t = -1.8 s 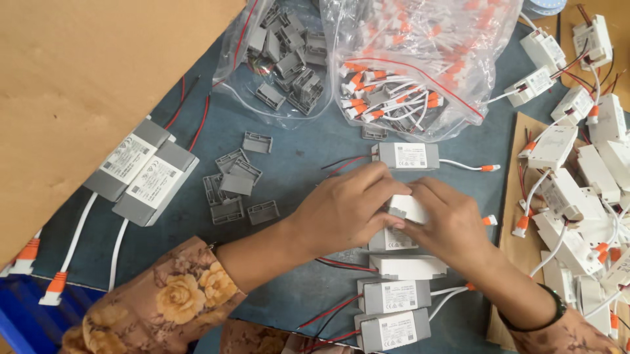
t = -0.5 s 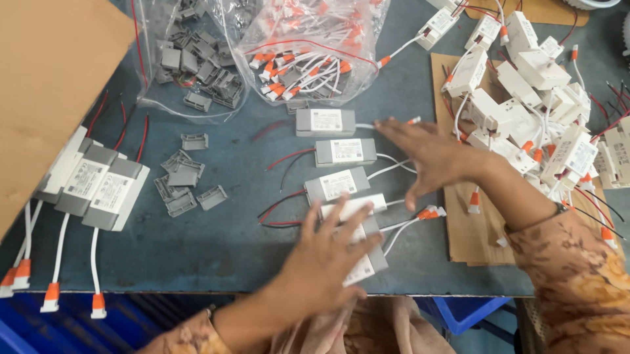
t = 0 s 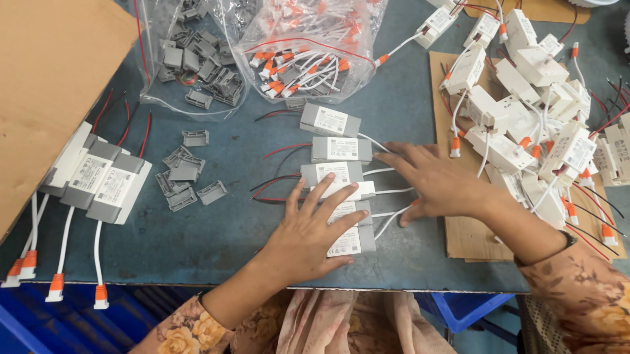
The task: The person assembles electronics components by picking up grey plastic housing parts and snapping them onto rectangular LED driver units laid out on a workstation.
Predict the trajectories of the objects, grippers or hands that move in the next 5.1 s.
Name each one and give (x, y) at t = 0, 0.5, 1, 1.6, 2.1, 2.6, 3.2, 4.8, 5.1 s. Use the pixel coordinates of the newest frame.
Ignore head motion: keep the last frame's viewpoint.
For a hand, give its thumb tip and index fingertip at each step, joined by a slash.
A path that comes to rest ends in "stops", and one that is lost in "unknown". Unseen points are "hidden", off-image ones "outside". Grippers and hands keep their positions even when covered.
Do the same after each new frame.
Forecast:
bunch of grey-capped LED drivers: (338, 187) (339, 183) (340, 184) (340, 181) (348, 165) (361, 152) (430, 13) hidden hidden
small bunch of grey-capped LED drivers: (98, 180) (98, 180) (98, 180) (98, 180) (98, 180) (105, 175) (165, 58) hidden hidden
grey-capped LED driver: (342, 149) (342, 149) (342, 149) (348, 138) (349, 126) hidden hidden hidden hidden
left hand: (350, 263)/(365, 216) (345, 268)/(363, 225) (346, 269)/(363, 227) (347, 265)/(357, 217) (143, 233)/(59, 202) (72, 211)/(70, 205) (156, 119)/(173, 126) (45, 111)/(24, 90) unknown
right hand: (403, 225)/(376, 156) (407, 227)/(393, 204) (396, 217)/(389, 158) (394, 202)/(384, 171) (393, 191)/(386, 161) (411, 134)/(398, 115) (402, 43)/(400, 27) (327, 2)/outside (563, 137)/(573, 108)

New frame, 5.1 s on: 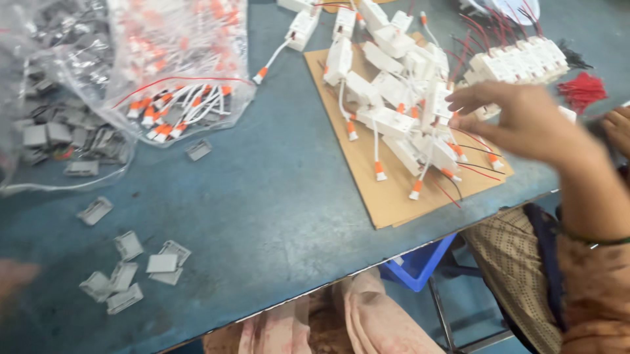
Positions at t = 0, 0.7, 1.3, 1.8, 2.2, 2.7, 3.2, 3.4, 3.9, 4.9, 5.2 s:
white LED driver with wires: (387, 121) (409, 161) (295, 227) stops
white LED driver with wires: (362, 90) (362, 90) (376, 111) (283, 198) stops
white LED driver with wires: (338, 60) (338, 60) (338, 60) (338, 60) (358, 77) (294, 180) (305, 213) stops
white LED driver with wires: (302, 28) (302, 28) (302, 28) (302, 28) (302, 28) (302, 28) (352, 45) (343, 36) (278, 176) (290, 196) (290, 196)
white LED driver with wires: (382, 58) (382, 58) (382, 58) (382, 58) (382, 58) (382, 58) (382, 58) (382, 58) (382, 58) (411, 94) (303, 155)
right hand: (455, 123)/(458, 97) (422, 191)/(426, 157) (394, 124)/(393, 110) (377, 147)/(374, 133) (361, 89)/(353, 73) (295, 175)/(283, 168) (362, 65)/(343, 41) (358, 44)/(356, 28) (303, 196)/(287, 167) (407, 127)/(411, 105) (312, 130)/(304, 147)

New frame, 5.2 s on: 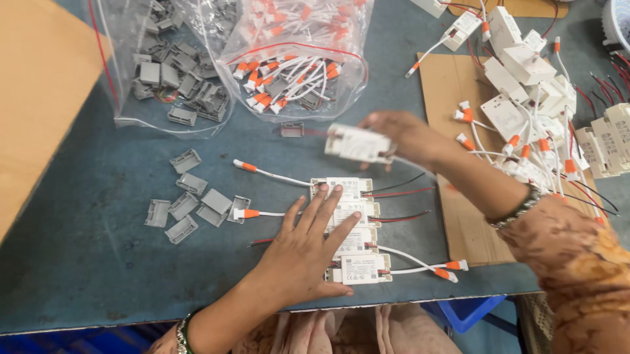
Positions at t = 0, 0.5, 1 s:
white LED driver with wires: (358, 145) (341, 163) (341, 163)
left hand: (349, 297)/(357, 213) (354, 298)/(357, 210) (347, 290)/(334, 224)
right hand: (373, 119)/(359, 135) (371, 140)/(380, 135) (386, 289)/(384, 225)

